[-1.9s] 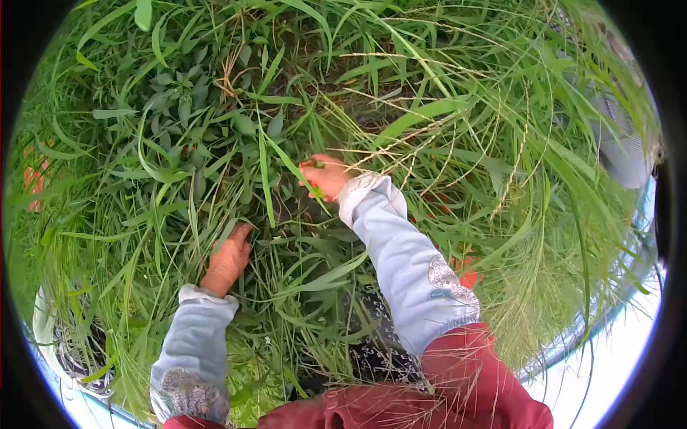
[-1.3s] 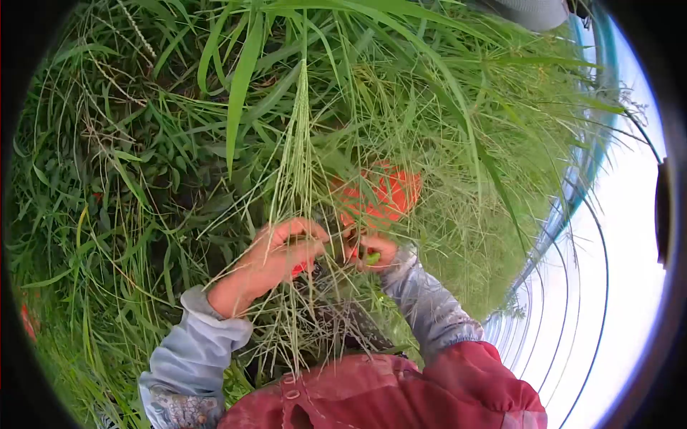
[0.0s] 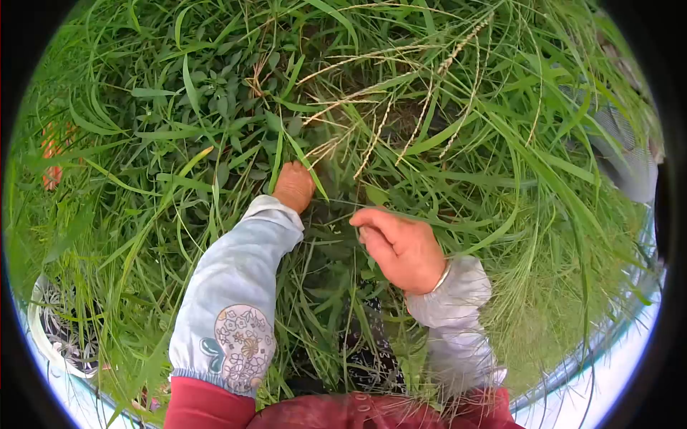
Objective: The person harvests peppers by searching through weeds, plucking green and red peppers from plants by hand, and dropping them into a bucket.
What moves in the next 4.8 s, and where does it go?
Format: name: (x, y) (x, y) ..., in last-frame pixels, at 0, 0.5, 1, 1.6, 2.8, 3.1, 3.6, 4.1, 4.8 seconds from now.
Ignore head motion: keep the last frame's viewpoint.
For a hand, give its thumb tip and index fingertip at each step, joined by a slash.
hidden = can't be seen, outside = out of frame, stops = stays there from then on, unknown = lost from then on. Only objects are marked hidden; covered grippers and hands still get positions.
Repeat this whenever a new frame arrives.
handful of green peppers: hidden hidden (310, 179) hidden (355, 243) (344, 209) (315, 220) (320, 203) hidden
small pepper plant: (327, 252) (310, 221) (293, 153) (314, 163) (313, 205) (324, 172) (297, 187) (282, 219) hidden
clump of long grass: hidden hidden hidden hidden hidden hidden (148, 197) (148, 197) (234, 206)
left hand: (305, 185)/(304, 178) (283, 189)/(286, 183) (290, 170)/(288, 176) (304, 190)/(304, 186) (295, 215)/(297, 202) (316, 215)/(316, 183) (306, 212)/(295, 211) (272, 157)/(269, 136) (274, 225)/(280, 203)
right hand: (367, 235)/(361, 223) (354, 204)/(348, 200) (339, 194)/(335, 187) (325, 219)/(330, 223) (349, 240)/(343, 235) (338, 203)/(333, 183) (306, 234)/(313, 189) (318, 223)/(306, 190) (288, 150)/(285, 136)

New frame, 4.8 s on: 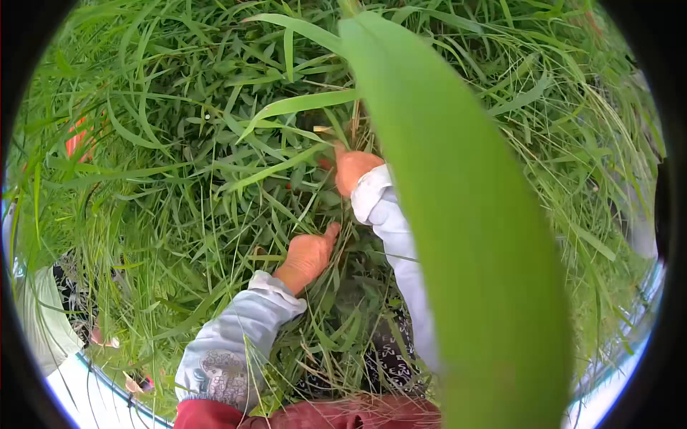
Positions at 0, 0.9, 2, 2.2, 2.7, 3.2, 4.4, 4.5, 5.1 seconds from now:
handful of green peppers: hidden hidden (394, 219) (398, 219) (372, 189) (341, 155) (384, 173) (393, 161) (392, 192)
leafy pepper plant: (220, 145) (220, 145) (286, 106) (284, 99) (275, 120) (274, 118) (281, 119) (282, 120) (278, 102)
clump of long grass: (290, 225) (321, 269) stops
left hand: (325, 246)/(334, 225) (337, 183)/(343, 178) (335, 130)/(339, 113) (317, 134)/(317, 127) (308, 144)/(314, 133) (313, 148)/(322, 137) (311, 159)/(325, 151) (312, 162)/(325, 154) (301, 125)/(309, 115)
right hand: (350, 175)/(346, 159) (395, 233)/(400, 215) (387, 208)/(383, 195) (389, 207)/(384, 193) (354, 178)/(350, 169) (323, 156)/(333, 145) (385, 157)/(379, 156) (380, 154)/(379, 145) (380, 183)/(373, 178)

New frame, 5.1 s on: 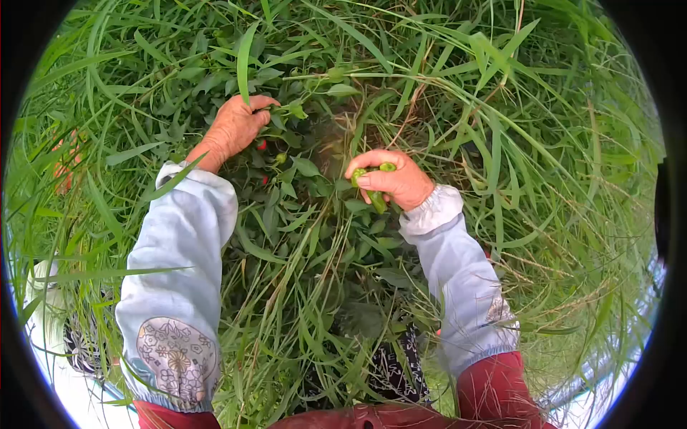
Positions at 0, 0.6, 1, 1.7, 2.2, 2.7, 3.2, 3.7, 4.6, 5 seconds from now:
handful of green peppers: (372, 183) (314, 223) (308, 249) (312, 254) (306, 253) (308, 253) (312, 252) (322, 240) (291, 231) hidden
handful of red peppers: (262, 145) hidden hidden (209, 208) (245, 196) (269, 188) (246, 247) hidden hidden (257, 253)
leafy pepper plant: (236, 97) (230, 116) (231, 106) (229, 123) stops
clump of long grass: (290, 273) (290, 273) (295, 300) (284, 297) (284, 297) (284, 297) (284, 297) (284, 297) (284, 297) (292, 298)
left hand: (265, 118)/(274, 107) (285, 182)/(288, 173) (285, 136)/(269, 130) (205, 180)/(219, 194) (270, 170)/(264, 164) (258, 203)/(256, 183) (270, 243)/(254, 242) (256, 237)/(257, 218) (265, 227)/(265, 206) (280, 261)/(274, 261)
right hand: (359, 174)/(351, 169) (297, 228)/(294, 219) (295, 253)/(290, 243) (296, 256)/(294, 245) (293, 259)/(294, 250) (295, 259)/(295, 248) (295, 259)/(298, 248) (306, 244)/(306, 233) (288, 238)/(276, 209) (284, 249)/(269, 227)

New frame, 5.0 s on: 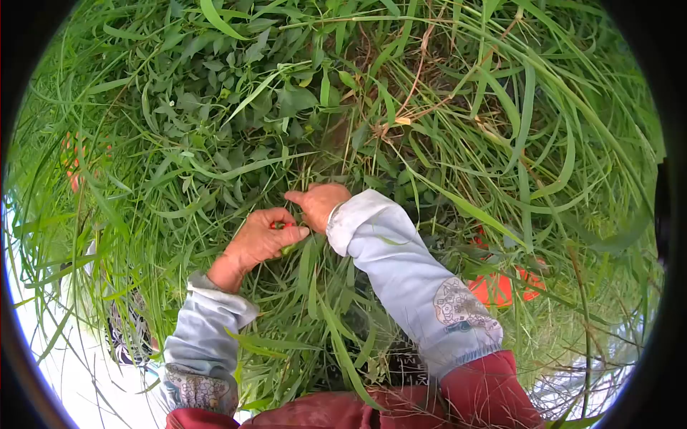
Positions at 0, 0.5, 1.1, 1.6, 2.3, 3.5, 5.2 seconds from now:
handful of red peppers: (277, 225) (243, 117) (234, 136) (225, 155) hidden hidden hidden
leafy pepper plant: (236, 97) (216, 62) (195, 65) (221, 76) (222, 74) (199, 90) (220, 96)
clump of long grass: (311, 273) (316, 267) (316, 263) (314, 257) (315, 262) (315, 264) (285, 276)
left hand: (300, 232)/(295, 232) (244, 124)/(242, 114) (225, 121)/(233, 114) (241, 162)/(247, 157) (241, 127)/(238, 125) (207, 150)/(203, 142) (244, 155)/(245, 144)

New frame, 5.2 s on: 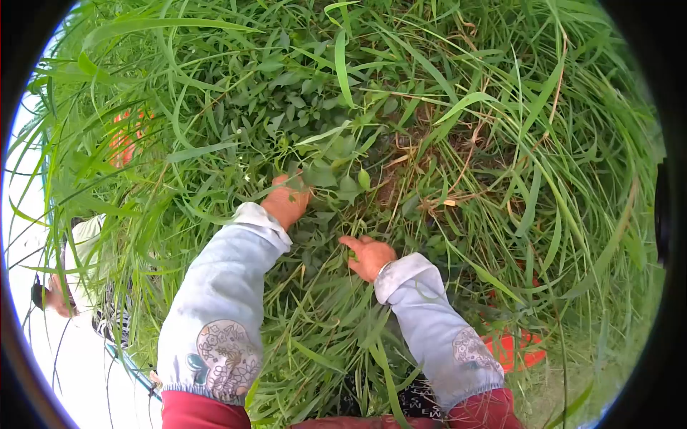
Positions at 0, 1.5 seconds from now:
left hand: (305, 193)/(306, 184) outside/(538, 417)
right hand: (353, 262)/(343, 239) (523, 426)/(536, 406)

